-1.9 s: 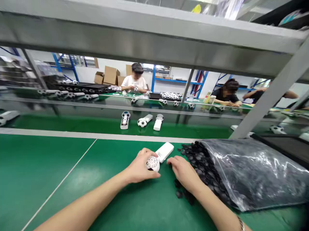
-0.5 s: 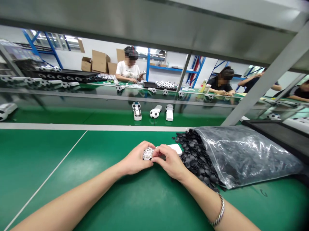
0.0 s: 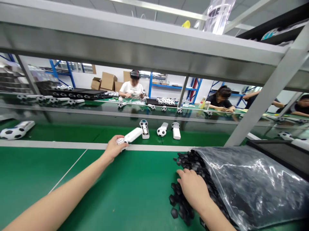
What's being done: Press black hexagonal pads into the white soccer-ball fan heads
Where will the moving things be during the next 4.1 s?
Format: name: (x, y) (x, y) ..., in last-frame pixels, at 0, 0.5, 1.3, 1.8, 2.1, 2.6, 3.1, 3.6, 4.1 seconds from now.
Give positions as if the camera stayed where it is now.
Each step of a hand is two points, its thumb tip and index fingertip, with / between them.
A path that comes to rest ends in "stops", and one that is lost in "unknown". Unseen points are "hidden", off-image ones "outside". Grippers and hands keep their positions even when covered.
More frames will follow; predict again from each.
white soccer-ball handheld fan: (129, 137) (147, 140) stops
white soccer-ball handheld fan: (144, 129) (153, 127) (154, 145) (149, 188) (154, 181) (155, 179) (160, 180) (159, 179) (147, 189)
black hexagonal pad: hidden hidden hidden (166, 173) (166, 173) (163, 181) (163, 181) (167, 172) (159, 181)
left hand: (127, 144)/(124, 138) (153, 132)/(146, 127) (130, 153)/(144, 147) (143, 190)/(151, 171) (155, 184)/(157, 162) (161, 180)/(161, 184) (162, 179)/(158, 186) (163, 187)/(160, 190) (156, 185)/(157, 166)
right hand: (183, 179)/(180, 176) (184, 183)/(182, 182) (172, 177)/(172, 180) (170, 175)/(167, 173) (171, 174)/(167, 172) (166, 181)/(163, 176) (166, 179)/(167, 184) (169, 172)/(169, 174) (163, 182)/(162, 184)

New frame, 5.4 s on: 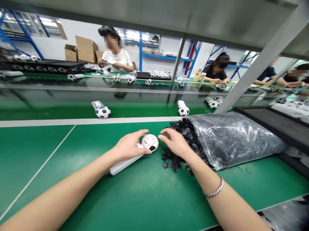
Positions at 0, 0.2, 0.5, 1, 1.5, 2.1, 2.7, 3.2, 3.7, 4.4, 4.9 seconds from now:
white soccer-ball handheld fan: (141, 150) (143, 146) (141, 141) (142, 141) (142, 142) (143, 142) (143, 143) (144, 142) (141, 139) stops
black hexagonal pad: (153, 148) (149, 150) (145, 146) (147, 145) (148, 147) (147, 146) (146, 147) (143, 147) (141, 143) stops
left hand: (150, 150)/(150, 132) (142, 150)/(150, 135) (138, 144)/(150, 132) (147, 148)/(150, 131) (150, 148)/(149, 132) (148, 148)/(148, 132) (151, 152)/(152, 135) (151, 154)/(153, 136) (149, 152)/(149, 133) (151, 152)/(149, 133) (149, 148)/(149, 134)
right hand: (160, 137)/(161, 134) (174, 139)/(175, 136) (170, 139)/(169, 139) (151, 148)/(150, 134) (160, 137)/(159, 130) (176, 136)/(175, 136) (171, 137)/(170, 137) (166, 135)/(162, 136) (161, 139)/(157, 138) (153, 147)/(151, 147) (150, 146)/(154, 144)

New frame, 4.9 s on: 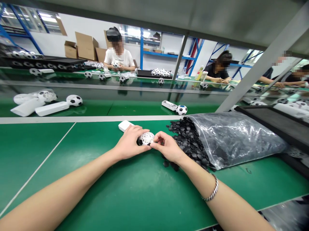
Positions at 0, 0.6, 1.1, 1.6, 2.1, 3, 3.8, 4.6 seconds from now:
white soccer-ball handheld fan: (142, 137) (145, 136) (147, 136) (146, 136) (145, 135) (130, 135) (151, 137) (147, 137)
black hexagonal pad: (149, 144) (146, 147) (144, 147) (142, 147) hidden hidden hidden hidden
black hexagonal pad: hidden hidden (157, 141) (152, 148) (151, 146) hidden hidden hidden
left hand: (150, 147)/(150, 133) (149, 151)/(152, 134) (146, 152)/(153, 135) (145, 153)/(153, 136) (154, 152)/(154, 138) (151, 155)/(150, 136) (145, 150)/(152, 138) (150, 148)/(153, 140)
right hand: (151, 145)/(155, 143) (165, 144)/(165, 145) (161, 140)/(158, 142) (156, 149)/(151, 149) (155, 147)/(150, 146) (166, 142)/(162, 144) (158, 143)/(155, 143) (150, 145)/(153, 143)

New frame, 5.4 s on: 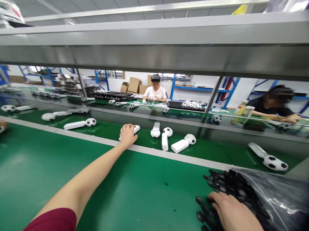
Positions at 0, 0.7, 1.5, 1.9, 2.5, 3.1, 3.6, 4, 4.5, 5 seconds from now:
white soccer-ball handheld fan: (129, 132) (153, 141) stops
white soccer-ball handheld fan: (155, 130) (172, 137) outside outside outside (192, 222) (190, 216) (192, 220) (193, 221) (195, 223)
black hexagonal pad: hidden hidden (200, 193) (184, 212) (182, 205) (176, 204) (171, 197) stops
black hexagonal pad: hidden hidden hidden hidden hidden hidden hidden (194, 203) (185, 207) (184, 205)
left hand: (137, 135)/(137, 128) (165, 146)/(168, 139) (181, 223)/(171, 196) (187, 221)/(185, 182) (186, 215)/(186, 186) (167, 195)/(184, 186) (165, 188)/(184, 184) (178, 213)/(184, 181) (186, 214)/(183, 183) (186, 211)/(184, 185)
right hand: (218, 203)/(211, 204) (208, 195)/(202, 193) (205, 194)/(202, 194) (188, 214)/(188, 215) (186, 209)/(188, 195) (200, 201)/(201, 197) (203, 194)/(194, 184) (197, 208)/(193, 204) (190, 209)/(190, 208) (186, 206)/(192, 203)

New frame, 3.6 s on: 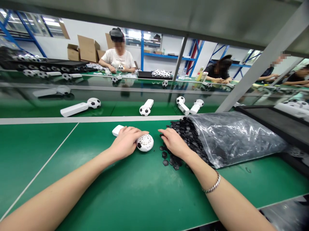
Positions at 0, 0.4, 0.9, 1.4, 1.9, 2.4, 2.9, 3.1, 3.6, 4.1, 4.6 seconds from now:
black hexagonal pad: hidden (154, 141) (149, 146) (148, 145) (146, 149) (143, 153) hidden hidden hidden hidden hidden
black hexagonal pad: hidden hidden hidden hidden hidden hidden (157, 143) (153, 144) (152, 139) (154, 145) (151, 149)
left hand: (134, 141)/(149, 133) (144, 152)/(149, 132) (150, 150)/(148, 133) (150, 148)/(149, 134) (149, 155)/(150, 134) (145, 160)/(153, 140) (146, 157)/(152, 139) (152, 148)/(152, 143) (152, 141)/(151, 138) (144, 155)/(151, 141) (147, 156)/(151, 142)
right hand: (163, 136)/(157, 132) (156, 143)/(153, 142) (152, 146)/(152, 145) (149, 145)/(154, 142) (165, 150)/(165, 149) (159, 141)/(160, 143) (156, 142)/(159, 142) (154, 142)/(156, 143) (155, 141)/(154, 140) (156, 144)/(155, 145) (154, 149)/(152, 150)

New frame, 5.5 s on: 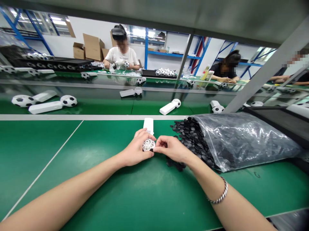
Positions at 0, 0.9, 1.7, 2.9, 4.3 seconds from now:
white soccer-ball handheld fan: (131, 92) (131, 92) (131, 92) (131, 92) (180, 92)
left hand: (151, 153)/(156, 141) (150, 157)/(155, 139) (156, 153)/(155, 138) (152, 147)/(153, 139) (152, 143)/(151, 139)
right hand: (155, 149)/(159, 149) (160, 148)/(158, 148) (156, 149)/(154, 151) (153, 145)/(155, 143) (177, 85)/(178, 86)

